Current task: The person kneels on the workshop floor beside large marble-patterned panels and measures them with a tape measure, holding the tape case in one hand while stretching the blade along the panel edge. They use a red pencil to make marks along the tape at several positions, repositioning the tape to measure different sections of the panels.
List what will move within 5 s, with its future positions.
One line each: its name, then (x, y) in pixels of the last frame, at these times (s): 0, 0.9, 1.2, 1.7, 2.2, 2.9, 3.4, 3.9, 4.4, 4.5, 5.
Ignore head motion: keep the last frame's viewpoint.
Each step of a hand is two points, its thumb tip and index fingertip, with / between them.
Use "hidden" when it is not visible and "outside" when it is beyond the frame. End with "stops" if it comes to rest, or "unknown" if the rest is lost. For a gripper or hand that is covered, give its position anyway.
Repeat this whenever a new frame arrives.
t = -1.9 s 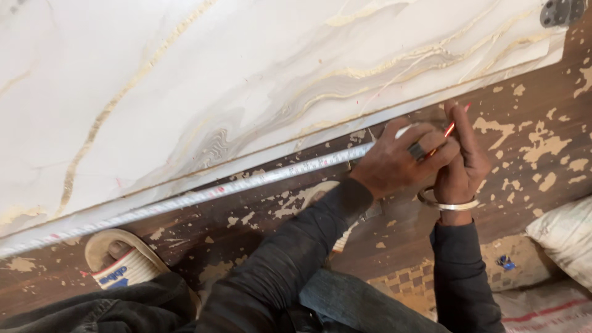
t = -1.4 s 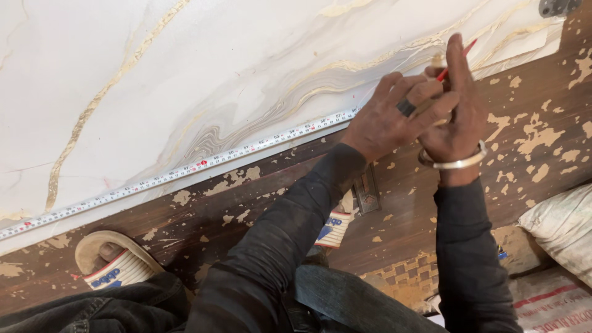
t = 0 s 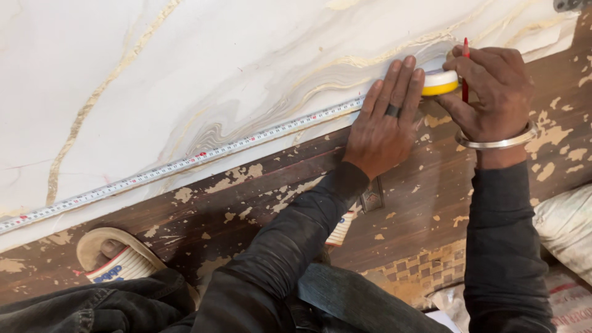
yellow and white tape measure: (439, 83) (449, 75) (448, 74) (449, 74) (450, 74) (449, 72) (450, 71) (458, 70) (453, 70) stops
red pencil: (465, 70) (455, 126) (388, 181) (420, 167) (338, 156) (341, 150) (394, 122) (467, 50) (450, 49) (450, 49) (443, 49)
left hand: (424, 117)/(417, 72) (418, 126)/(418, 72) (421, 122)/(419, 68) (421, 130)/(417, 72) (422, 145)/(420, 67) (417, 132)/(421, 61) (422, 111)/(424, 58) (409, 133)/(419, 71) (361, 122)/(358, 69) (348, 124)/(341, 78) (361, 115)/(364, 71)
right hand: (436, 95)/(452, 67) (445, 133)/(479, 105) (380, 192)/(405, 167) (408, 175)/(439, 148) (341, 163)/(341, 135) (343, 154)/(351, 125) (383, 125)/(412, 100) (430, 68)/(508, 23) (430, 63)/(453, 50) (431, 65)/(452, 45) (426, 56)/(438, 38)

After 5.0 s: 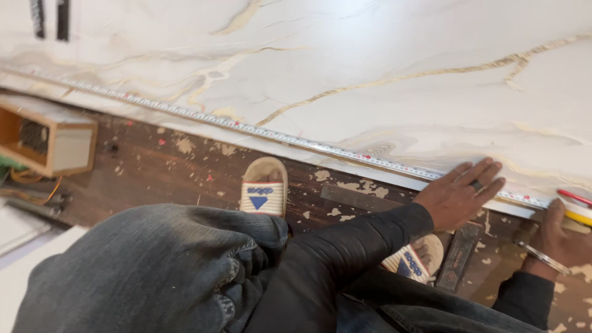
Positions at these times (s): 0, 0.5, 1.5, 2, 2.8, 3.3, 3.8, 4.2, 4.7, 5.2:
yellow and white tape measure: (578, 214) (583, 216) (519, 148) (486, 126) (419, 116) (537, 152) (515, 202) (499, 204) (494, 205) (487, 207)
red pencil: (575, 198) (591, 205) (538, 136) (525, 108) (447, 98) (480, 141) (507, 176) (525, 199) hidden hidden
left hand: (478, 207)/(502, 177) (491, 229)/(530, 208) (476, 143)/(475, 140) (458, 146)/(451, 128) (393, 123)/(395, 117) (520, 166)/(516, 163) (496, 195)/(503, 189) (479, 196)/(488, 188) (481, 189)/(482, 189) (476, 190)/(475, 190)
right hand: (558, 195)/(573, 189) (555, 195)/outside (491, 144)/(552, 121) (471, 126)/(499, 108) (412, 115)/(422, 99) (502, 167)/(503, 161) (512, 203)/(525, 193) (499, 206)/(509, 199) (495, 205)/(505, 202) (488, 203)/(500, 200)

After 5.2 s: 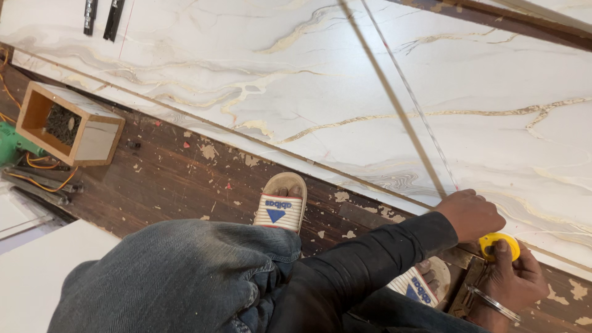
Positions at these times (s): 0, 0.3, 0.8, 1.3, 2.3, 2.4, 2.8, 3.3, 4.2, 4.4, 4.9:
yellow and white tape measure: (500, 247) (500, 249) (560, 288) (494, 229) (493, 240) (489, 243) (440, 184) (429, 192) (419, 200) stops
red pencil: hidden hidden hidden (523, 242) (521, 253) (519, 255) outside outside outside stops
left hand: (489, 228)/(487, 228) (490, 230)/(486, 231) (546, 270)/(573, 244) (523, 232)/(514, 228) (516, 252)/(524, 231) (512, 254)/(521, 234) (453, 191)/(454, 180) (438, 199)/(445, 184) (428, 206)/(437, 192) stops
right hand: (501, 243)/(512, 241) (504, 245)/(514, 244) (572, 283)/(573, 283) (514, 259)/(517, 249) (507, 242)/(498, 239) (502, 245)/(493, 244) outside outside outside stops

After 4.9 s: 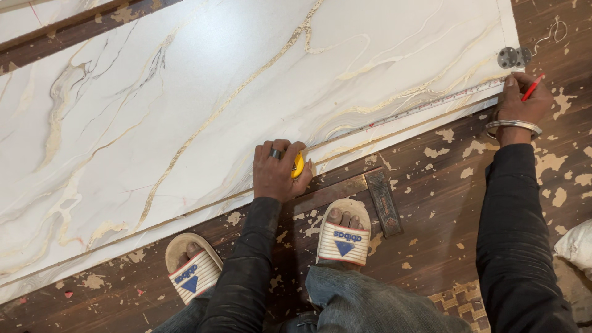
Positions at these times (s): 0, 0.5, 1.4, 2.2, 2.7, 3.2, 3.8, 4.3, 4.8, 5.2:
yellow and white tape measure: (296, 165) (296, 165) (344, 155) (317, 134) (303, 132) (320, 113) (261, 202) (286, 183) (288, 182) (293, 168)
red pencil: (532, 88) (531, 88) (527, 93) (379, 163) (366, 171) (349, 131) (277, 188) (300, 161) (304, 159) (328, 140)
left hand: (305, 165)/(300, 149) (306, 164)/(301, 147) (357, 163)/(346, 141) (311, 113)/(317, 118) (291, 117)/(284, 111) (335, 117)/(329, 98) (247, 187)/(247, 176) (262, 188)/(266, 178) (263, 196)/(267, 193) (203, 205)/(196, 207)
right hand: (509, 63)/(511, 57) (509, 62)/(511, 58) (509, 66)/(512, 56) (357, 151)/(367, 135) (344, 161)/(353, 141) (324, 128)/(322, 117) (261, 215)/(247, 187) (286, 181)/(276, 166) (289, 179)/(283, 168) (307, 160)/(299, 144)

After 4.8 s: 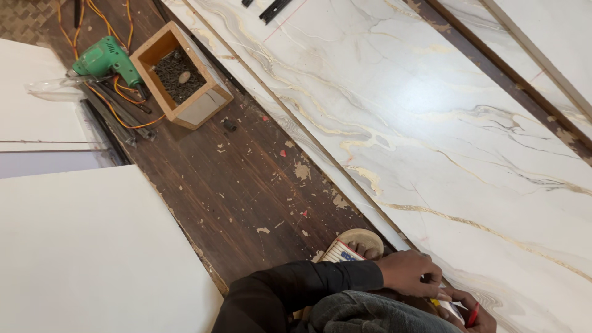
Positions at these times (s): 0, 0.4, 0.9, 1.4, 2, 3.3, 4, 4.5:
yellow and white tape measure: (449, 309) (482, 321) outside outside (481, 313) (389, 291) (353, 276) (347, 268)
red pencil: (474, 314) outside hidden hidden (498, 323) (429, 332) outside outside
left hand: (441, 299)/(424, 288) (412, 246)/(397, 233) (313, 104)/(299, 106) (301, 98)/(281, 95) (440, 290)/(448, 272) (369, 273)/(393, 272) (346, 257)/(357, 257) (342, 252)/(352, 250)
right hand: (440, 302)/(443, 289) (469, 315)/(474, 297) outside/(512, 332) outside/(513, 328) (468, 305)/(471, 299) (416, 318)/(427, 312) outside outside

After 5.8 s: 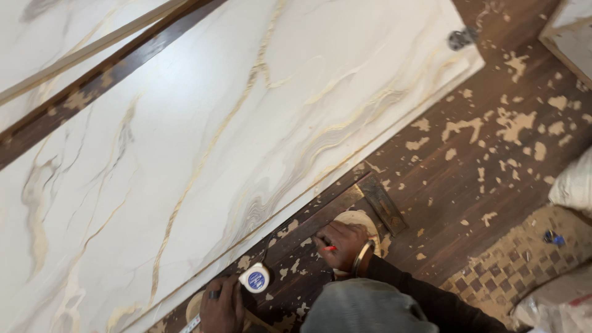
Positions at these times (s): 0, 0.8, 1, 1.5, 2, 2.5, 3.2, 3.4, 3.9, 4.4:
yellow and white tape measure: (254, 278) (264, 274) (264, 274) (274, 281) (295, 320) (302, 306) (271, 259) (278, 240) (280, 258) (276, 259)
red pencil: (329, 248) (342, 240) (342, 239) (333, 243) (277, 263) (284, 247) (295, 230) (311, 219) (318, 226) (318, 218)
left hand: (239, 286)/(236, 276) (247, 284)/(242, 274) (246, 284)/(242, 274) (252, 292)/(252, 277) (290, 304)/(287, 297) (313, 298)/(310, 299) (307, 300)/(308, 290) (299, 289)/(300, 282) (274, 275)/(263, 247) (285, 269)/(277, 250)
right hand: (318, 239)/(323, 237) (322, 233)/(328, 231) (322, 232)/(328, 231) (313, 239)/(317, 232) (263, 290)/(257, 277) (263, 265)/(274, 256) (277, 240)/(280, 238) (288, 222)/(294, 224) (293, 234)/(293, 230) (294, 227)/(293, 229)

